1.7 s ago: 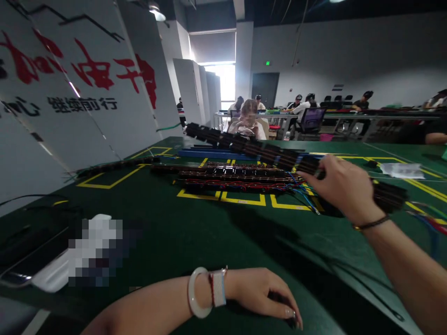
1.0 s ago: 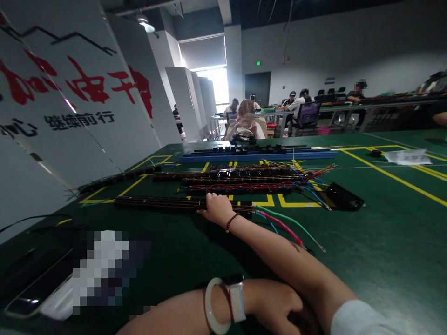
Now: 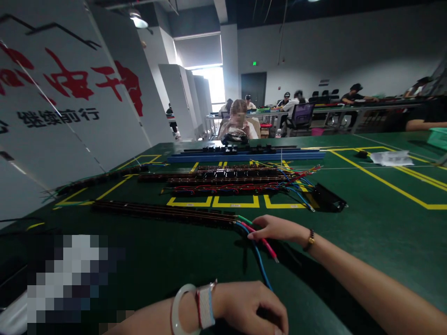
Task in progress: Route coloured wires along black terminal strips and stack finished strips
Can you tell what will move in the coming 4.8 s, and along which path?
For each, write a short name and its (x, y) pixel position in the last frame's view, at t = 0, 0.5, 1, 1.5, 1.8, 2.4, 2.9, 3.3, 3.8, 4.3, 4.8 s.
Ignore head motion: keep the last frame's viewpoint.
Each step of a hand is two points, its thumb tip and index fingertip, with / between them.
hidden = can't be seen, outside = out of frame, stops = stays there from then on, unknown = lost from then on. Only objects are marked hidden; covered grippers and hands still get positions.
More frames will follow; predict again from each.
left hand: outside outside (258, 240)/(277, 272) (252, 226)/(266, 238) (254, 228)/(263, 237) (252, 225)/(268, 238) (255, 229)/(262, 238) (256, 229)/(264, 238) (255, 229)/(263, 237) (254, 227)/(263, 237) (253, 229)/(256, 236)
right hand: (249, 238)/(252, 237) (250, 244)/(253, 246) (253, 243)/(260, 244) (257, 235)/(259, 240) (261, 241)/(255, 240) (259, 239)/(259, 236) (265, 245)/(255, 233) (261, 254)/(258, 249) (267, 264)/(271, 254) (268, 266)/(273, 260) (270, 223)/(272, 227)

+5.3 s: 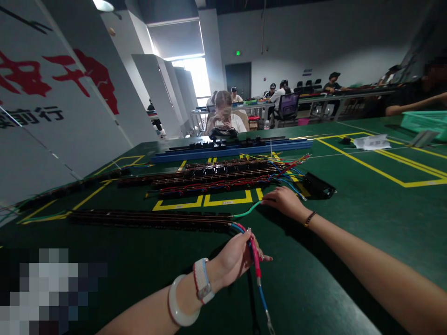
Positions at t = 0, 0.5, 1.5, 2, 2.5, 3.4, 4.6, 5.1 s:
black terminal strip with copper rails and thick coloured leads: (156, 220) (149, 219) (146, 220) (151, 220) stops
left hand: (251, 231)/(257, 243) (252, 229)/(258, 236) (253, 237)/(259, 240) (253, 237)/(256, 242) (249, 237)/(247, 254) (250, 245)/(251, 258) (247, 239)/(250, 247) (247, 236)/(252, 246)
right hand: (263, 202)/(264, 201) (274, 250)/(259, 234) (216, 209)/(227, 211) (255, 220)/(253, 209) (251, 223)/(251, 219) (253, 217)/(254, 215) (255, 233)/(247, 207) (253, 235)/(257, 227)

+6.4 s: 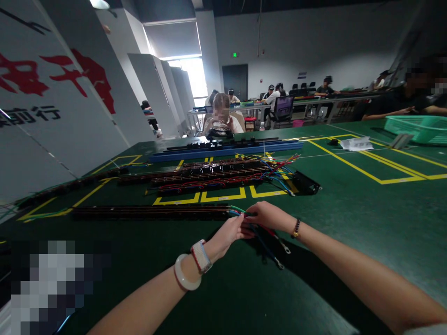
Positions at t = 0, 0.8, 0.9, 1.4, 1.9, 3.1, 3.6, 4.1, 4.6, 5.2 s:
left hand: (246, 215)/(254, 222) (245, 216)/(249, 218) (246, 216)/(248, 219) (247, 216)/(252, 219) (248, 219)/(251, 223) (247, 219)/(252, 224) (246, 217)/(253, 221) (250, 223)/(258, 223) (250, 224)/(257, 223) (247, 219)/(248, 225)
right hand: (246, 219)/(254, 222) (250, 228)/(243, 215) (249, 229)/(243, 217) (249, 226)/(253, 221) (251, 213)/(260, 217) (256, 214)/(248, 207) (257, 231)/(247, 225) (249, 211)/(247, 213) (225, 206)/(232, 207) (254, 208)/(251, 209)

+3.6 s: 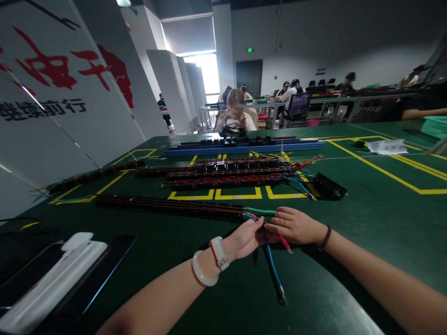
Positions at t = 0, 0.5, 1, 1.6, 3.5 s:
black terminal strip with copper rails and thick coloured leads: (175, 207) (174, 206) (172, 207) (174, 206) (165, 207)
left hand: (264, 219)/(273, 224) (270, 226)/(278, 227) (269, 227)/(276, 227) (266, 222)/(266, 228) (271, 243)/(267, 253)
right hand: (277, 235)/(266, 228) (269, 213)/(266, 215) (243, 205)/(250, 207) (272, 210)/(268, 210) (238, 209)/(241, 202)

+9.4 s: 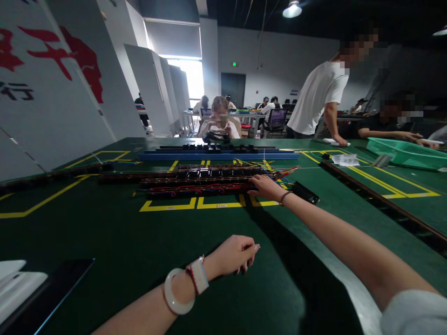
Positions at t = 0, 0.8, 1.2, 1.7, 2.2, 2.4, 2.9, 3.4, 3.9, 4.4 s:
black terminal strip laced with red and blue wires: (213, 190) (201, 205) (185, 217) (184, 217) (184, 218) (186, 217) (187, 219) (185, 218) stops
left hand: (262, 247)/(253, 261) (262, 247)/(253, 260) (259, 254)/(257, 264) (260, 250)/(254, 261) (262, 248)/(252, 261) (261, 246)/(252, 259) (258, 237)/(255, 247) (246, 221)/(257, 228) (245, 220)/(255, 227) (245, 220)/(252, 224)
right hand: (249, 193)/(250, 183) (230, 211)/(237, 204) (212, 225)/(214, 214) (238, 222)/(243, 213) (243, 226)/(253, 218) (246, 229)/(255, 222) (246, 226)/(255, 225) (243, 222)/(249, 221) (244, 220)/(248, 222) (243, 222)/(243, 224)

